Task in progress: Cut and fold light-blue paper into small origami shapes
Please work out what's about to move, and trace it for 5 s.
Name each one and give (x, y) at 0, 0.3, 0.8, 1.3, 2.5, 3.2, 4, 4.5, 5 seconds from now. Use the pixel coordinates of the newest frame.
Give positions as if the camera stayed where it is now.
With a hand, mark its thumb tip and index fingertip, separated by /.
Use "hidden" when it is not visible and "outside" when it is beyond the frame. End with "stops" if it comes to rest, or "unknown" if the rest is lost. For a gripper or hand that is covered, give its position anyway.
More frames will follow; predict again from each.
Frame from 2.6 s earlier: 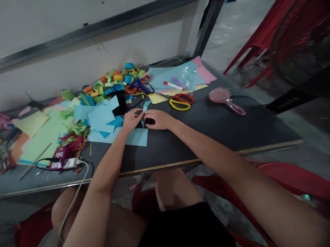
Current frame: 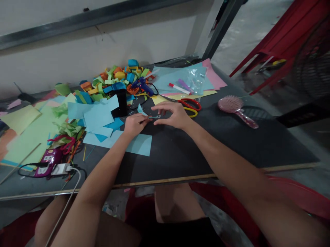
folded light-blue origami paper: (146, 115) (144, 114) (151, 116) (148, 114) (145, 117) (152, 110) (142, 122) (151, 114) (151, 114)
left hand: (152, 119)/(151, 119) (150, 118)/(151, 117) (151, 124)/(150, 126) (151, 123)/(150, 124) (148, 123)/(152, 119) (152, 114)/(152, 115) (145, 109)/(146, 115) (151, 114)/(151, 114) (149, 114)/(149, 113)
right hand: (153, 123)/(151, 113) (153, 117)/(153, 119) (151, 122)/(153, 123) (153, 125)/(152, 123) (157, 122)/(152, 121) (161, 100)/(160, 104) (149, 118)/(142, 108) (152, 111)/(154, 114) (152, 110)/(152, 111)

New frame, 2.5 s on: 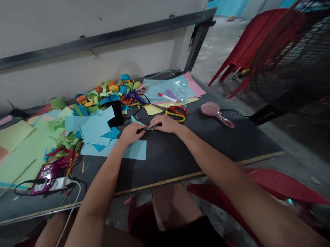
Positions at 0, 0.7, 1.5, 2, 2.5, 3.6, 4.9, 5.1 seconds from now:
folded light-blue origami paper: (141, 126) (147, 119) (138, 130) (146, 123) (146, 122) (145, 120) (144, 124) (144, 128)
left hand: (144, 131)/(147, 127) (147, 122)/(147, 124) (140, 119)/(141, 124) (146, 123)/(146, 123) (144, 123)/(144, 122) (144, 123)/(143, 119) (136, 121)/(139, 126) (137, 123)/(139, 127)
right hand: (152, 129)/(148, 129) (153, 110)/(153, 114) (145, 126)/(137, 118) (147, 120)/(148, 123) (147, 119)/(147, 120) (154, 110)/(155, 119) (149, 129)/(147, 129) (148, 128)/(144, 124)

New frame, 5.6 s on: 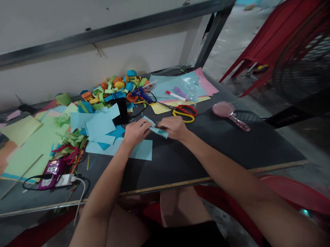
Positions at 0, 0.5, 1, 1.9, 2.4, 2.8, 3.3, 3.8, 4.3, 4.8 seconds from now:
folded light-blue origami paper: (155, 128) (148, 136) (147, 134) (149, 133) (150, 135) (150, 136) (146, 136) (147, 133) (148, 133) (145, 135)
left hand: (148, 127)/(150, 125) (143, 129)/(145, 129) (143, 129)/(148, 125) (137, 132)/(141, 127) (137, 131)/(140, 128) (138, 131)/(140, 129) (137, 132)/(144, 129) (137, 134)/(142, 127) (135, 133)/(138, 134) (135, 133)/(141, 135)
right hand: (157, 127)/(157, 129) (159, 131)/(151, 129) (156, 133)/(149, 136) (155, 127)/(147, 132) (147, 126)/(147, 130) (148, 124)/(149, 128) (155, 125)/(151, 128) (155, 128)/(155, 127) (159, 127)/(156, 129) (156, 129)/(153, 132)

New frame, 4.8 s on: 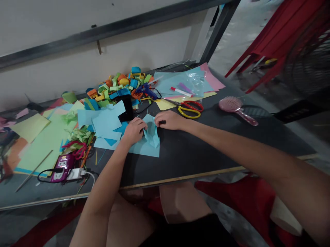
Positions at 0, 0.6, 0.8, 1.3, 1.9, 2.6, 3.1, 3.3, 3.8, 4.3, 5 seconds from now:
folded light-blue origami paper: (151, 130) (152, 130) (152, 132) (153, 130) (152, 121) (155, 123) (161, 134) (162, 133) (162, 131) (161, 129) (153, 124)
left hand: (141, 129)/(147, 131) (143, 132)/(149, 130) (146, 134)/(149, 133) (153, 139)/(151, 137) (153, 135)/(150, 138) (154, 137)/(154, 140) (153, 144)/(156, 142) (155, 144)/(158, 143) (155, 143)/(160, 144) (156, 141)/(157, 138) (154, 135)/(153, 138)
right hand: (161, 125)/(159, 128) (160, 134)/(156, 137) (158, 137)/(157, 138) (157, 138)/(156, 138) (156, 134)/(158, 136) (161, 133)/(162, 136) (165, 143)/(162, 138) (168, 143)/(162, 138) (171, 139)/(163, 138) (169, 138)/(163, 137) (166, 136)/(157, 132)

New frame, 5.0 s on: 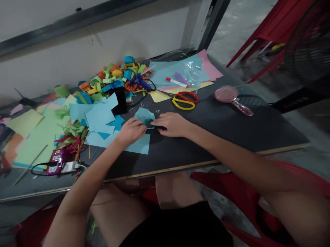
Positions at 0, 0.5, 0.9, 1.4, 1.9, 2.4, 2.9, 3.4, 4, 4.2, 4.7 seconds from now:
left hand: (145, 128)/(145, 131) (144, 127)/(142, 121) (140, 125)/(141, 123) (144, 127)/(143, 124) (143, 125)/(143, 123) (145, 125)/(143, 125) (145, 125)/(145, 126) (146, 127)/(145, 127) (146, 127)/(145, 129) stops
right hand: (158, 129)/(150, 125) (149, 126)/(144, 111) (148, 125)/(152, 121) (148, 127)/(146, 124) (148, 125)/(145, 120) (149, 124)/(147, 123) (149, 125)/(149, 125) (149, 125)/(148, 126) (148, 127)/(150, 128) stops

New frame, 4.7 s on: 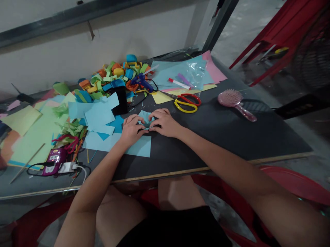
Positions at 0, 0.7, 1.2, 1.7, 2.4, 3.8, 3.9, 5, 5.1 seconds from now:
left hand: (147, 131)/(144, 132) (147, 132)/(145, 130) (146, 130)/(145, 132) (145, 127)/(145, 127) (145, 124)/(147, 120) (145, 127)/(143, 126) (144, 127)/(142, 127) (146, 129)/(146, 129) (147, 131)/(146, 130)
right hand: (149, 129)/(151, 131) (148, 131)/(149, 132) (149, 135)/(150, 134) (150, 131)/(151, 131) (148, 125)/(146, 125) (154, 123)/(148, 121) (155, 122)/(149, 121) (149, 129)/(149, 130) (148, 128)/(149, 130)

